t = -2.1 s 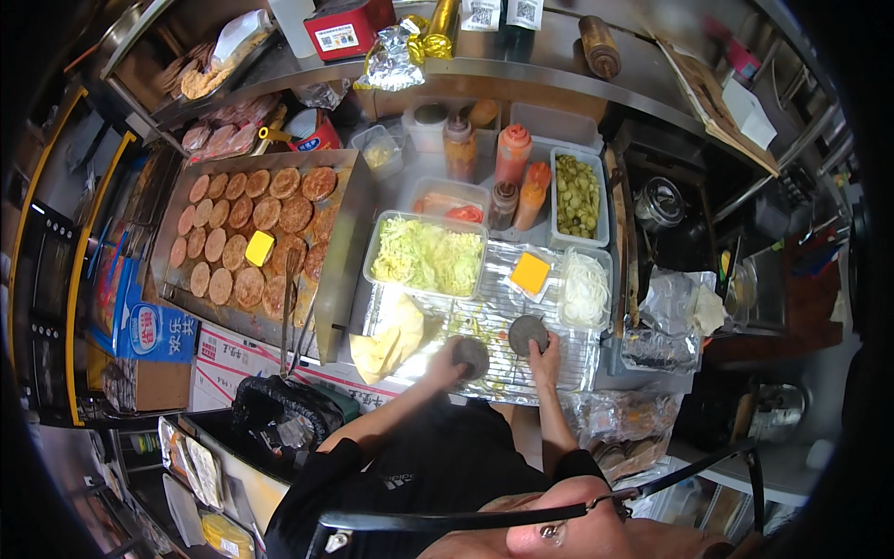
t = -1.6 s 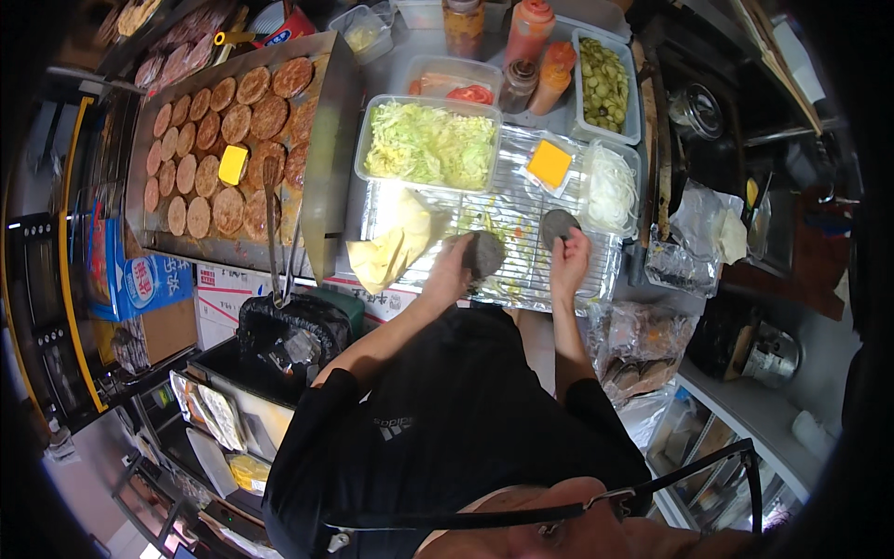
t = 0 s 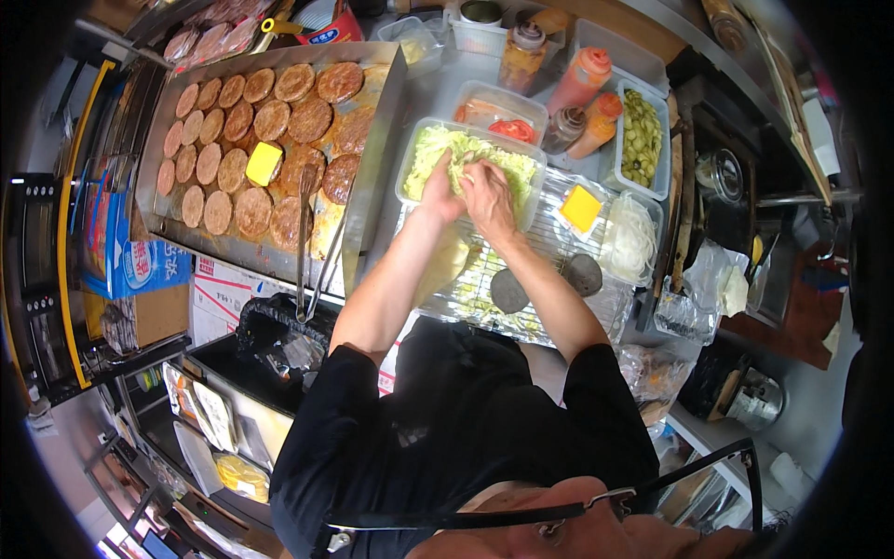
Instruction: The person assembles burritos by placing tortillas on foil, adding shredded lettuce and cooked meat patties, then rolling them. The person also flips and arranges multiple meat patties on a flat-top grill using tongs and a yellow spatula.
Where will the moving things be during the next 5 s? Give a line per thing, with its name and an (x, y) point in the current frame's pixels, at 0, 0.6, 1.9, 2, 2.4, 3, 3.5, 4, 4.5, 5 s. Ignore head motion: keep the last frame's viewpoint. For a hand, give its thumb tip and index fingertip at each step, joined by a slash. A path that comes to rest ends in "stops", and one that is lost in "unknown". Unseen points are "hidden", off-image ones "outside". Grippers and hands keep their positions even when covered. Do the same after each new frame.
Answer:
handful of shredded lettuce: (458, 170) (454, 175) (517, 291) (515, 291) (516, 294) (507, 292) stops
small pinch of pale lettuce: hidden hidden hidden hidden hidden hidden hidden hidden (425, 175) (481, 185)
left hand: (450, 150)/(474, 153) (462, 163)/(470, 171) (514, 302)/(519, 273) (515, 303)/(520, 273) (517, 310)/(522, 271) (502, 301)/(504, 286) (500, 297)/(501, 287) (489, 309)/(490, 297) (465, 315)/(469, 306) (470, 292)/(476, 283)
right hand: (462, 182)/(464, 174) (536, 234)/(536, 225) (521, 298)/(527, 284) (521, 298)/(525, 285) (527, 294)/(529, 283) (512, 300)/(517, 290) (508, 299)/(514, 288) (482, 216)/(482, 204) (427, 179)/(425, 172) (487, 187)/(485, 176)

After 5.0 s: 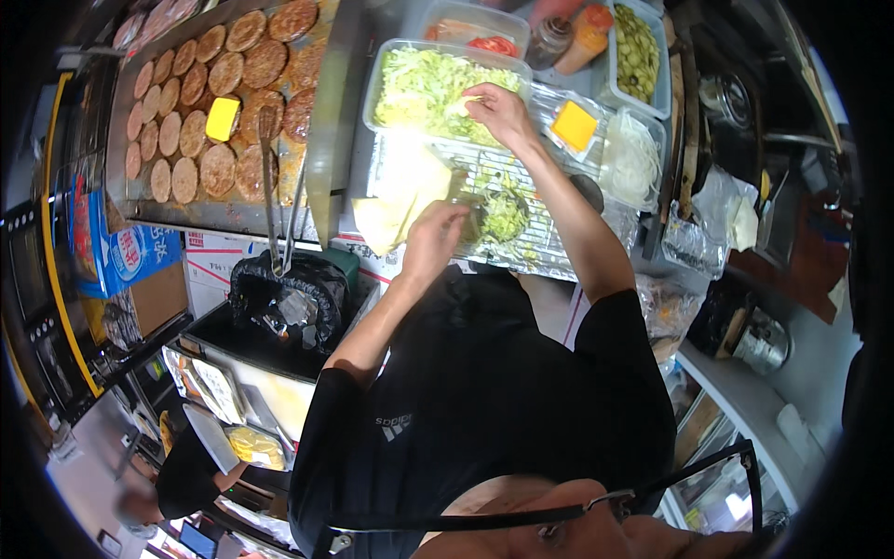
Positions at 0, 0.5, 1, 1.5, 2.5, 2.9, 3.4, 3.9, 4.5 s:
small pinch of pale lettuce: (462, 105) (500, 205) hidden hidden hidden hidden hidden hidden hidden
left hand: (459, 221)/(465, 210) (496, 241)/(500, 223) (501, 236)/(501, 205) (521, 233)/(518, 195) (519, 229)/(517, 196) (493, 240)/(489, 214) (401, 317)/(397, 317) (395, 312)/(395, 314) (385, 283)/(383, 285)
right hand: (469, 106)/(466, 96) (509, 204)/(507, 196) (511, 207)/(510, 200) (517, 208)/(518, 202) (528, 219)/(527, 212) (525, 234)/(530, 221) (526, 221)/(525, 213) (498, 206)/(495, 200) (452, 263)/(451, 257)

